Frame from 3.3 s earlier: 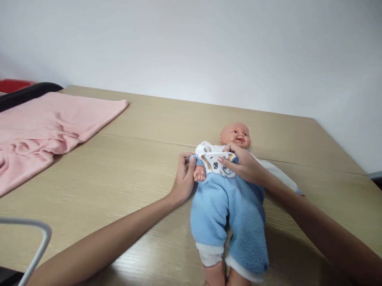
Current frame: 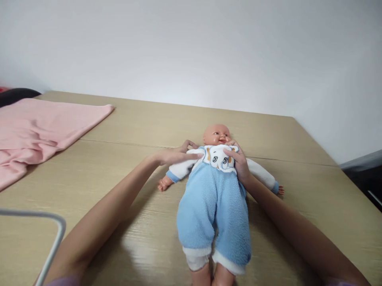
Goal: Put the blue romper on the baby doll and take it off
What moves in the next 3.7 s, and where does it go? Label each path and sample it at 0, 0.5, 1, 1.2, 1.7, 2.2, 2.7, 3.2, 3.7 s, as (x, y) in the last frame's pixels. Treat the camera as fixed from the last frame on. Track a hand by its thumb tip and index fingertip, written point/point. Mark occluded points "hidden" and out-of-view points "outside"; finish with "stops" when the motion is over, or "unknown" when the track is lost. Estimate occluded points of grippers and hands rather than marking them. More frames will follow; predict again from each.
left hand: (204, 154)/(196, 150) (200, 159)/(202, 151) (190, 162)/(183, 155) (184, 167)/(183, 153) (176, 163)/(167, 155) (242, 164)/(237, 156) (248, 162)/(245, 161) (252, 171)/(251, 168) (254, 166)/(249, 163)
right hand: (223, 150)/(230, 150) (220, 151)/(228, 150) (223, 159)/(224, 158) (226, 160)/(231, 161) (234, 158)/(239, 163) (262, 187)/(264, 173) (268, 168)/(271, 164) (243, 165)/(257, 161) (242, 177)/(247, 170)

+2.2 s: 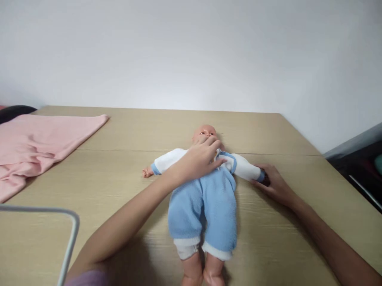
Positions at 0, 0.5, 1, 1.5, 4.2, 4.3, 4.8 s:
left hand: (226, 160)/(223, 153) (234, 158)/(232, 157) (236, 166)/(236, 163) (235, 160)/(233, 158) (217, 151)/(221, 148) (216, 151)/(221, 148) (215, 151)/(219, 149)
right hand: (251, 181)/(253, 168) (254, 162)/(258, 159) (230, 161)/(243, 157) (231, 173)/(234, 166) (230, 152)/(226, 155) (230, 153)/(228, 155) (250, 175)/(247, 167)

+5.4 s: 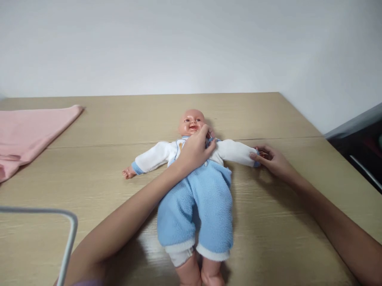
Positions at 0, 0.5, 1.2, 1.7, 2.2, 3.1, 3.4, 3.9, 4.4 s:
blue romper: (195, 191) (195, 189) (195, 195) (196, 192) (198, 191) (202, 189) (203, 189) (204, 190) (200, 182)
left hand: (214, 141)/(213, 139) (213, 138)/(219, 137) (197, 158)/(198, 153) (196, 268)/(184, 248) (185, 275)/(163, 246) (183, 273)/(171, 247) (174, 268)/(168, 247) (233, 180)/(225, 166) (231, 161)/(234, 145)
right hand: (250, 154)/(251, 152) (249, 154)/(252, 150) (228, 175)/(226, 169) (224, 161)/(221, 162) (222, 170)/(227, 158) (233, 159)/(236, 153) (254, 156)/(256, 147) (251, 165)/(253, 153) (253, 168)/(255, 152)

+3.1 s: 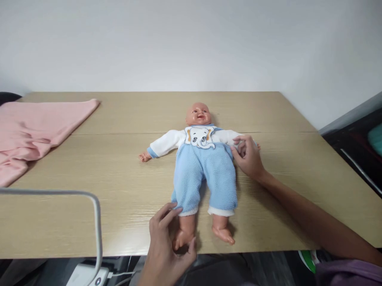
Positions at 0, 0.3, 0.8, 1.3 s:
left hand: (188, 234)/(179, 210) (181, 224)/(177, 208) (231, 160)/(225, 149) (231, 149)/(234, 135)
right hand: (233, 147)/(235, 141) (252, 146)/(253, 138) (249, 154)/(251, 144) (249, 152)/(252, 140)

